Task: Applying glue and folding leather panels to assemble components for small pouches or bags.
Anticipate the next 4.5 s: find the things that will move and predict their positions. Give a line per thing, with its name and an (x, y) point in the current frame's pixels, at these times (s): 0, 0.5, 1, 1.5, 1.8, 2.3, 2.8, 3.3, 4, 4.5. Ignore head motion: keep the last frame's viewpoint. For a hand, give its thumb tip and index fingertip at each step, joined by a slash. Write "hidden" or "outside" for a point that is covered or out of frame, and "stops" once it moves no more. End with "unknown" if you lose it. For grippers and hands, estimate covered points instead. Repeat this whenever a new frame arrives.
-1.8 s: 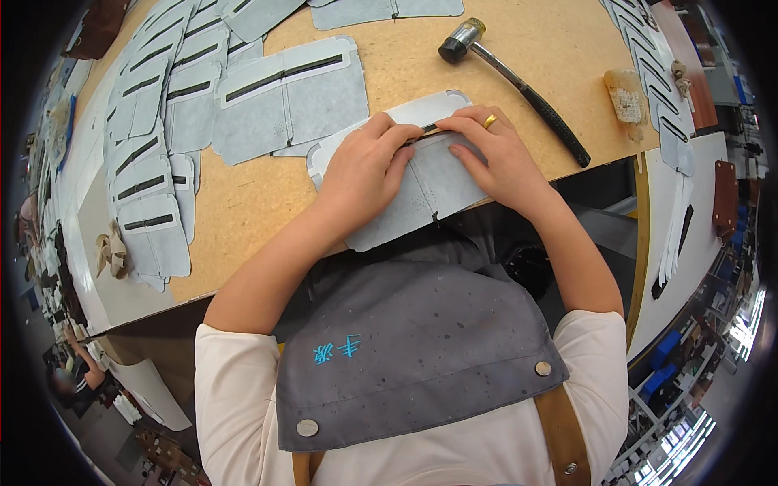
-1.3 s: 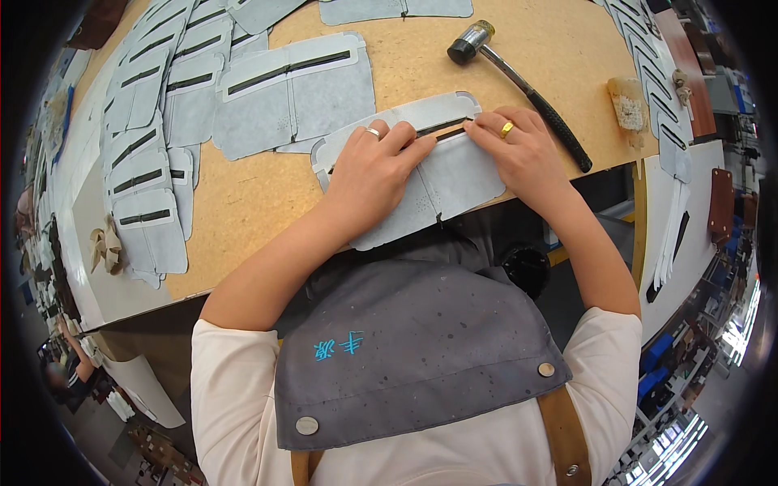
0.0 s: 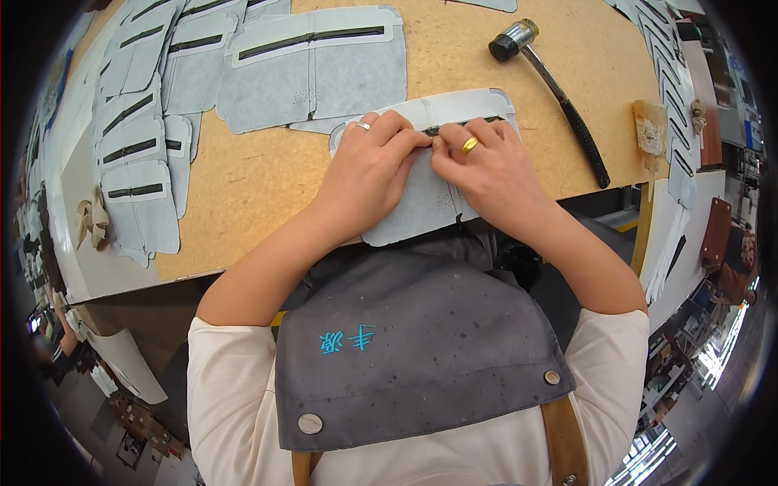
grey leather panel with slot: (435, 164) (438, 163) (437, 163) (437, 165) (438, 164) (438, 168) (437, 168) (459, 182) (465, 189) (467, 193)
left hand: (411, 155)/(426, 142) (408, 155)/(430, 145) (410, 155)/(432, 141) (408, 158)/(427, 143) (406, 159)/(417, 144) (386, 169)/(405, 150) (348, 187)/(355, 165) (378, 205)/(389, 187) (379, 211)/(399, 187) (381, 218)/(399, 204)
right hand: (457, 162)/(445, 153) (488, 159)/(471, 138) (462, 159)/(454, 140) (464, 160)/(453, 139) (465, 162)/(453, 148) (442, 168)/(426, 151) (439, 178)/(408, 156) (461, 190)/(432, 167) (456, 201)/(429, 179) (469, 193)/(455, 178)

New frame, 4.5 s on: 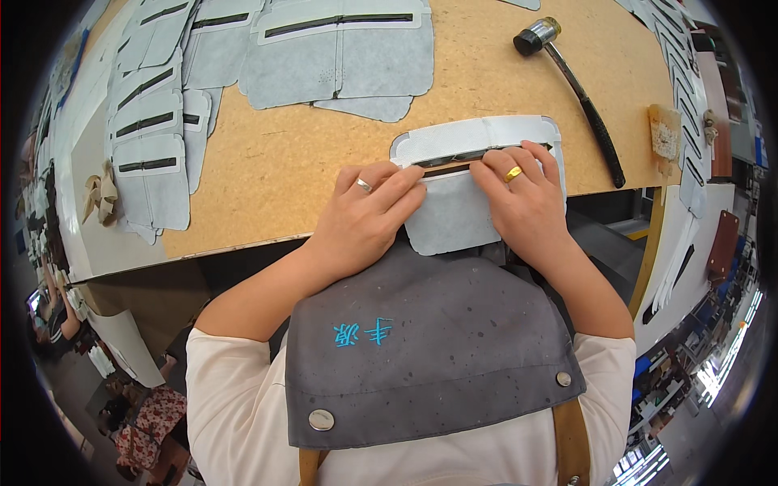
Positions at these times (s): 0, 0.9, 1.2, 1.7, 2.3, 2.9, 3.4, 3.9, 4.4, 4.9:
grey leather panel with slot: (486, 182) (480, 184) (477, 185) (477, 185) (481, 184) (321, 32) (144, 56) (328, 26) outside (477, 66)
mallet with black handle: (579, 92) (579, 92) (579, 92) (619, 164) (584, 200) (619, 67) stops
left hand: (399, 204)/(418, 190) (447, 188)/(472, 169) (435, 199)/(471, 176) (436, 216)/(467, 195) (445, 209)/(465, 195) (188, 79)/(202, 37) (60, 135)/(70, 96) (251, 24)/outside unknown
right hand: (489, 184)/(475, 167) (511, 182)/(506, 159) (533, 162)/(535, 134) (600, 192)/(610, 146) (570, 213)/(590, 169) (551, 85)/(567, 55) (468, 148)/(470, 113) (414, 194)/(408, 178) (347, 226)/(339, 209) (392, 250)/(392, 238)

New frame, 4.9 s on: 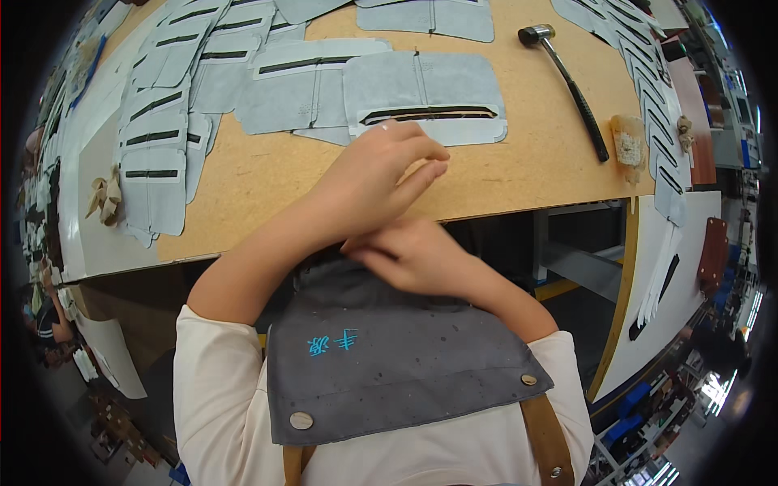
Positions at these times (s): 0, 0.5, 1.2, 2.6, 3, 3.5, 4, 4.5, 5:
grey leather panel with slot: (424, 97) (424, 115) (430, 123) (427, 129) stops
left hand: (435, 175)/(437, 159) (462, 151)/(466, 135) (457, 159)/(480, 146) (409, 167)/(423, 157) (410, 165)/(424, 157) (401, 178)/(427, 164) (404, 172)/(432, 159) (392, 174)/(408, 154) (359, 182)/(374, 163)
right hand: (354, 262)/(355, 253) (499, 152)/(500, 137) (488, 163)/(491, 139) (447, 169)/(440, 153) (448, 170)/(444, 161) (454, 172)/(443, 161) (478, 181)/(465, 158) (433, 172)/(427, 152) (437, 177)/(420, 158)

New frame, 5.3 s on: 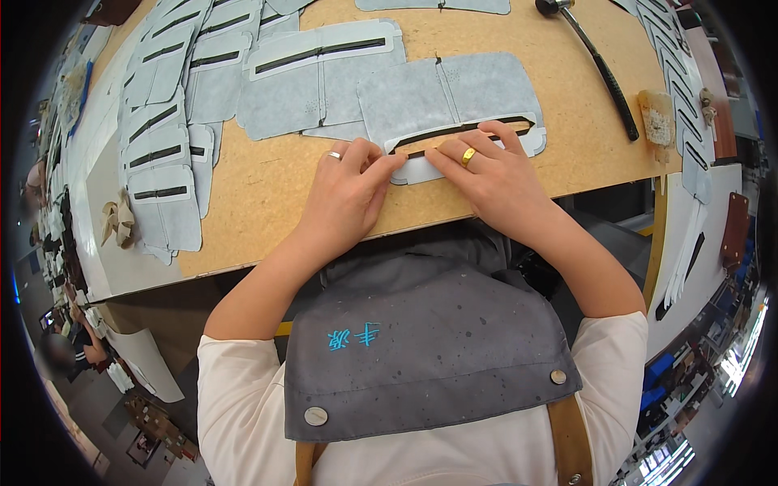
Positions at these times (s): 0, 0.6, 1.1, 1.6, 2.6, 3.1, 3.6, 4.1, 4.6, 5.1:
mallet with black handle: (596, 56) (596, 56) (599, 59) (588, 145) (561, 135) (586, 50) stops
plastic glue bottle with nozzle: (656, 120) (656, 120) (656, 120) (656, 120) (656, 120) (649, 116) (639, 172) (624, 182) (620, 192) (622, 192)
left hand: (381, 176)/(399, 161) (397, 182)/(413, 170) (431, 196)/(452, 176) (439, 199)/(453, 185) (432, 183)/(449, 163) (419, 171)/(431, 161) (487, 164)/(487, 148) (492, 158)/(486, 152) stops
right hand: (461, 172)/(438, 156) (497, 156)/(483, 138) (592, 60)/(601, 43) (589, 187)/(595, 135) (570, 160)/(574, 118) (646, 110)/(647, 119) (662, 197)/(643, 152) (630, 210)/(620, 164) (610, 209)/(627, 174) (604, 208)/(632, 181)

